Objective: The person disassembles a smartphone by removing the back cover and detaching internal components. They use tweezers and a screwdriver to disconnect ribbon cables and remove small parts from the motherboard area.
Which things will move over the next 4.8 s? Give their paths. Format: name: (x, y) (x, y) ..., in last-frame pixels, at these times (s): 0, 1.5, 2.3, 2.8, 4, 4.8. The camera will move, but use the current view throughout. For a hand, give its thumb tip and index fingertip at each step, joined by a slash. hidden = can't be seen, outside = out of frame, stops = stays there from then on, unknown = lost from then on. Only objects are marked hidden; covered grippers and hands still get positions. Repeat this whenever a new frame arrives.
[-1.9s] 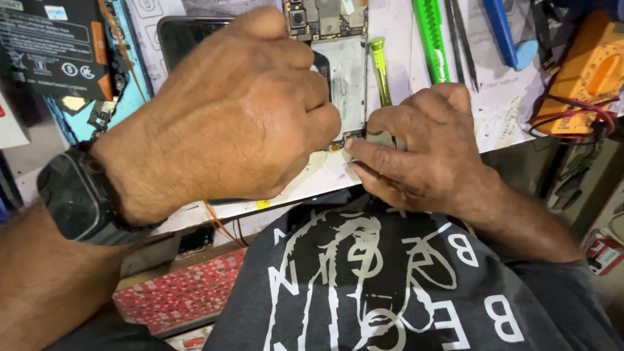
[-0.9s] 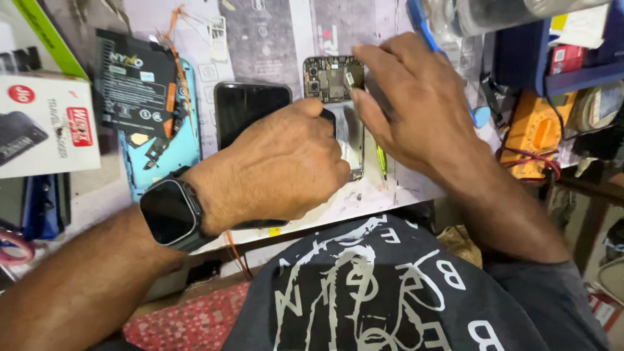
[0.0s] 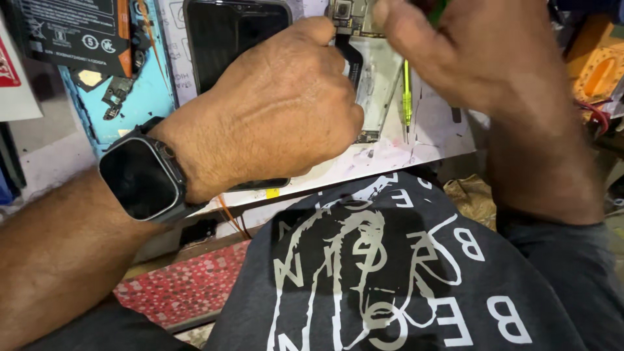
opened smartphone chassis with exposed motherboard: (367, 54) outside outside outside outside outside
left hand: (324, 117)/(313, 123) (357, 51)/outside (370, 75)/(384, 2) (366, 76)/(378, 11) (364, 71)/(372, 7) (359, 78)/outside
right hand: (394, 7)/(406, 23) (387, 109)/outside (384, 94)/outside (422, 71)/outside (417, 64)/outside (400, 72)/outside

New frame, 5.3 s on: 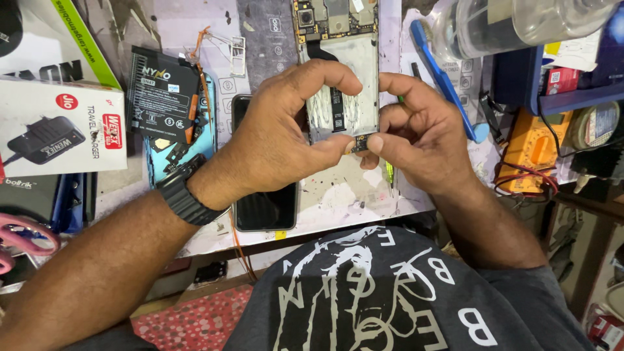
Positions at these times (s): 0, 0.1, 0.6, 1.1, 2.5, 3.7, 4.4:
opened smartphone chassis with exposed motherboard: (339, 55) (340, 54) (341, 54) (343, 57) (341, 66) (339, 37) (334, 37)
left hand: (346, 138)/(352, 87) (346, 138)/(351, 89) (346, 141)/(354, 88) (353, 140)/(352, 94) (347, 121)/(354, 87) (346, 133)/(349, 96) (340, 133)/(347, 95)
right hand: (373, 138)/(372, 81) (373, 140)/(372, 81) (375, 138)/(369, 80) (370, 137)/(368, 83) (387, 112)/(381, 42) (374, 128)/(408, 28) (370, 136)/(408, 64)

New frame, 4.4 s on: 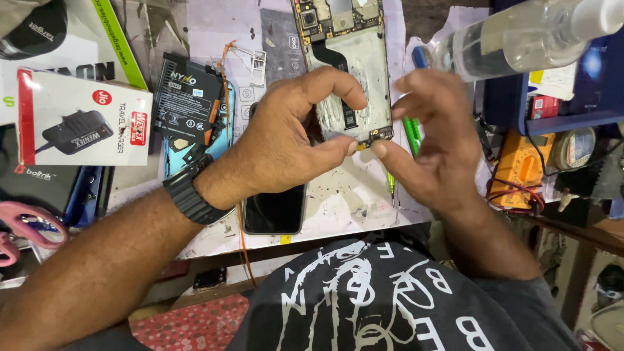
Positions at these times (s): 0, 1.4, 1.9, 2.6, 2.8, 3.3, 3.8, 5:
left hand: (348, 141)/(357, 105) (352, 143)/(352, 111) (351, 144)/(355, 111) (357, 140)/(359, 116) (350, 141)/(354, 111) (357, 143)/(364, 117) (363, 149)/(365, 114) (364, 139)/(365, 100)
right hand: (375, 145)/(413, 80) (351, 158)/(360, 147) (388, 133)/(408, 82) (374, 140)/(392, 78) (372, 140)/(388, 80) (374, 136)/(382, 85) (371, 137)/(383, 82) (443, 152)/(451, 125)

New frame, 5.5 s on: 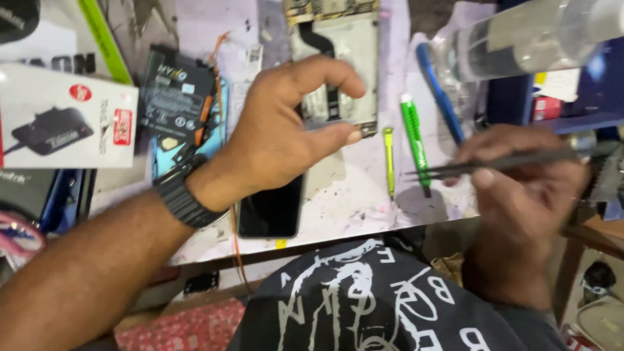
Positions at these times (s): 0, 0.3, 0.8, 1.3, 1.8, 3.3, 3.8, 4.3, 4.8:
opened smartphone chassis with exposed motherboard: (336, 39) (317, 33) (311, 28) (312, 26) (313, 27) (320, 32) (318, 32) (316, 33) (321, 35)
black metal tweezers: (497, 163) (455, 139) (446, 131) (444, 124) (443, 125) (415, 132) (413, 127) (411, 125) (414, 121)
left hand: (354, 133)/(354, 97) (340, 129)/(339, 88) (343, 127)/(340, 87) (342, 126)/(341, 86) (346, 128)/(343, 87) (339, 129)/(338, 91) (339, 128)/(338, 91) (337, 124)/(334, 90) (341, 123)/(336, 95)
right hand: (477, 174)/(483, 156) (450, 152)/(454, 139) (437, 136)/(450, 130) (432, 128)/(445, 124) (429, 130)/(443, 124) (367, 139)/(388, 118) (366, 139)/(381, 117) stops

